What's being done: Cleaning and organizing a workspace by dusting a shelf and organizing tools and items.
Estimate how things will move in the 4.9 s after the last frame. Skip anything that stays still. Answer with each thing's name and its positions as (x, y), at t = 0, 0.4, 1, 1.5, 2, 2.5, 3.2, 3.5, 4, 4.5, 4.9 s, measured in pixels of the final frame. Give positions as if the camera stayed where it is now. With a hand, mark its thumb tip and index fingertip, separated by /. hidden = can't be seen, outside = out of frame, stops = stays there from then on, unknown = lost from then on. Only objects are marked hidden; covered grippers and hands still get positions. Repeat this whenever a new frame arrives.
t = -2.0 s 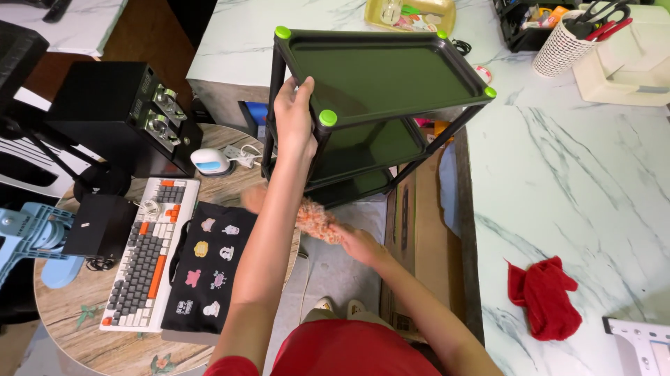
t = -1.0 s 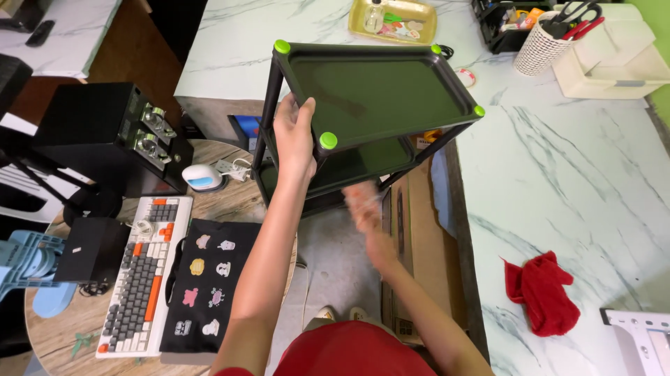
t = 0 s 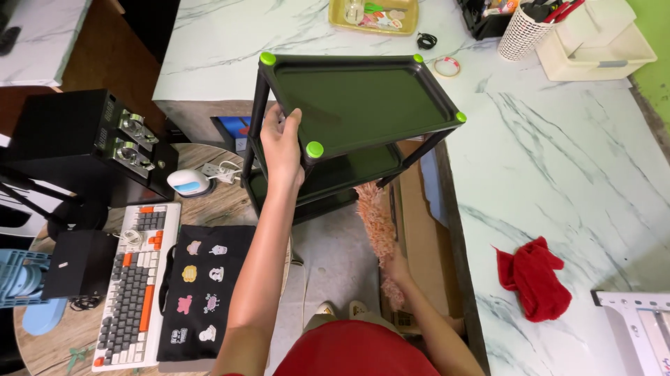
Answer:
black three-tier rack with green caps: (348, 134) (323, 140) (350, 159) (301, 157) (203, 79) outside outside outside outside outside outside
orange fluffy duster: (378, 232) (411, 223) (480, 190) (471, 183) stops
left hand: (296, 112)/(293, 100) (284, 118)/(278, 107) (283, 136)/(283, 120) (162, 145)/(172, 129) (16, 111)/(65, 98) (121, 44)/(116, 41) outside outside outside outside outside
right hand: (383, 253)/(381, 245) (426, 261)/(428, 247) (452, 215)/(469, 199) (384, 189)/(383, 197) (323, 100)/(330, 107) (298, 11)/(305, 21) outside outside outside outside outside

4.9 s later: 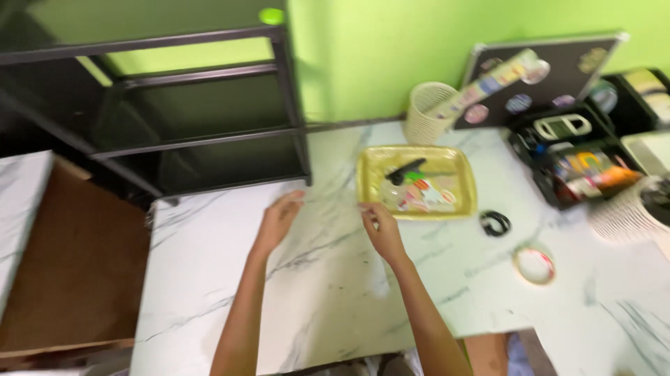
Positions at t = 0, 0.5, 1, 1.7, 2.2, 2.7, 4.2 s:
coiled black cable: (495, 222) (495, 222) (490, 254) (503, 264) (528, 283) (510, 270) (558, 282)
white mesh cup with scissors and tools: (633, 212) (633, 212) (633, 212) (633, 212) (666, 231) (639, 250) (655, 247)
thin roll of tape: (534, 265) (534, 265) (534, 265) (595, 290) (630, 301) stops
left hand: (293, 204)/(296, 192) (412, 246)/(411, 232) (509, 258)/(505, 250) (547, 251)/(539, 244) (585, 267)/(583, 262) (565, 258)/(565, 255) (602, 264)/(605, 254)
right hand: (363, 218)/(364, 205) (483, 257)/(486, 241) (521, 268)/(526, 250) (599, 299)/(607, 294) (662, 252)/outside (668, 267)/outside (627, 276)/(630, 261)

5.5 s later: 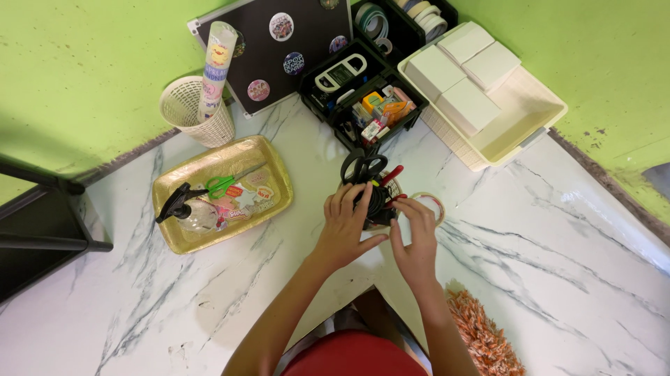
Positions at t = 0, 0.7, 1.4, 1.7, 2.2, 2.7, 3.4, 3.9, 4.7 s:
coiled black cable: (377, 204) (351, 219) (121, 172) (73, 164) (75, 173) (67, 152) stops
white mesh cup with scissors and tools: (375, 198) (356, 220) (132, 174) (88, 165) (91, 172) (96, 162) stops
gold tray with stickers and green scissors: (222, 194) (222, 194) (222, 194) (222, 194) (222, 194) (214, 186) (202, 191) (201, 197) (201, 197)
clear spray bottle with black trigger: (191, 211) (191, 211) (191, 211) (191, 211) (191, 211) (191, 211) (153, 212) (203, 200) (259, 130)
left hand: (384, 233)/(368, 186) (361, 248)/(317, 199) (97, 204)/outside (53, 171)/outside (60, 171)/outside (137, 218)/(111, 208) (159, 208)/(114, 197) (182, 196)/(159, 189) (249, 182)/(243, 164)
right hand: (392, 223)/(394, 207) (370, 245)/(383, 207) (115, 195)/(83, 133) (61, 166)/(29, 123) (70, 164)/(40, 134) (206, 151)/(194, 131) (243, 177)/(233, 154) (190, 226)/(187, 182) (246, 147)/(259, 111)

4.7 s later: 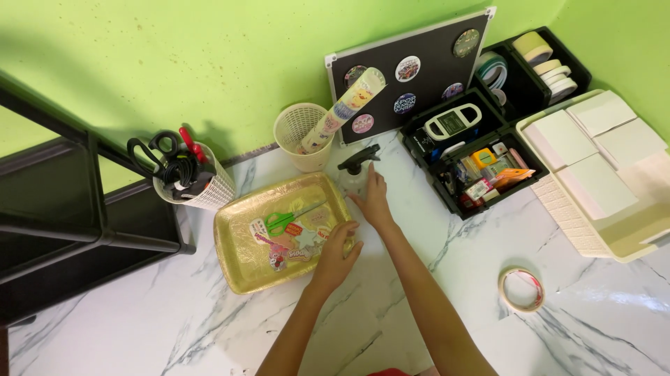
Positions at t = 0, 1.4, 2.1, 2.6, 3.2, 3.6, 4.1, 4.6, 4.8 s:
clear spray bottle with black trigger: (357, 174) (344, 168) stops
black organizer box of small supplies: (473, 151) (486, 187) (494, 249) (460, 256) (420, 297) (322, 329) (158, 351) (88, 291) (92, 273)
left hand: (361, 245)/(357, 224) (462, 305)/(464, 298) (453, 251)/(444, 227) (418, 281)/(414, 270) (366, 311)/(354, 328) outside outside outside outside
right hand: (350, 196)/(373, 164) (503, 258)/(515, 260) (561, 329)/(595, 312) (534, 319)/(541, 310) (489, 323)/(493, 336) (376, 342)/(389, 357) (190, 353)/(201, 344) (92, 286)/(103, 283) (89, 265)/(99, 263)

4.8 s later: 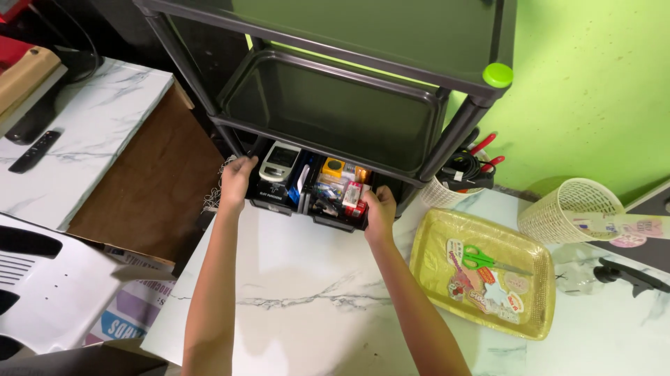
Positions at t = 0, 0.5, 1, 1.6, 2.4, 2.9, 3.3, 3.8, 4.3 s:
black organizer box of small supplies: (311, 186) (310, 171) (309, 171) (301, 154) (301, 154) hidden hidden hidden hidden
left hand: (255, 158)/(246, 175) (266, 173)/(255, 171) (287, 205)/(283, 200) (361, 295)/(361, 297) outside outside outside outside outside
right hand: (366, 194)/(375, 199) (360, 165)/(367, 172) (355, 203)/(368, 188) (420, 330)/(426, 307) outside outside outside outside outside

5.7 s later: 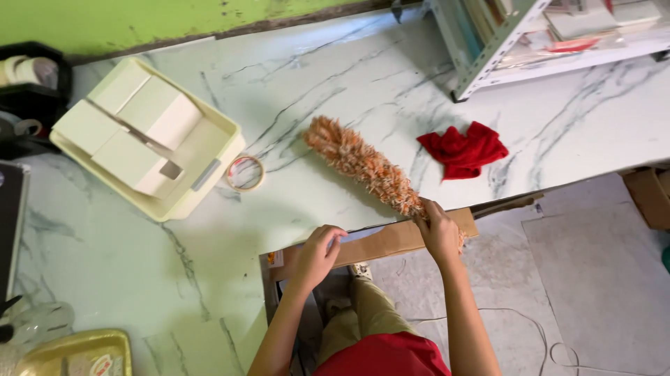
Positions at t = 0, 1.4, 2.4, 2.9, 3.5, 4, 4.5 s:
orange fluffy duster: (368, 169) (418, 70) (385, 50) (351, 62) (395, 50) (405, 74) (392, 127)
red cloth: (463, 149) (330, 154) (329, 154) (321, 160) (320, 163) (321, 165) (317, 190)
left hand: (338, 238)/(342, 234) (355, 142)/(350, 126) (347, 140)/(342, 123) (338, 144)/(333, 128) (337, 147)/(332, 130) (337, 155)/(334, 138) (326, 194)/(329, 180)
right hand: (415, 217)/(421, 201) (420, 118)/(420, 98) (390, 83)/(390, 71) (380, 94)/(374, 80) (399, 93)/(398, 78) (419, 126)/(417, 104) (418, 182)/(417, 157)

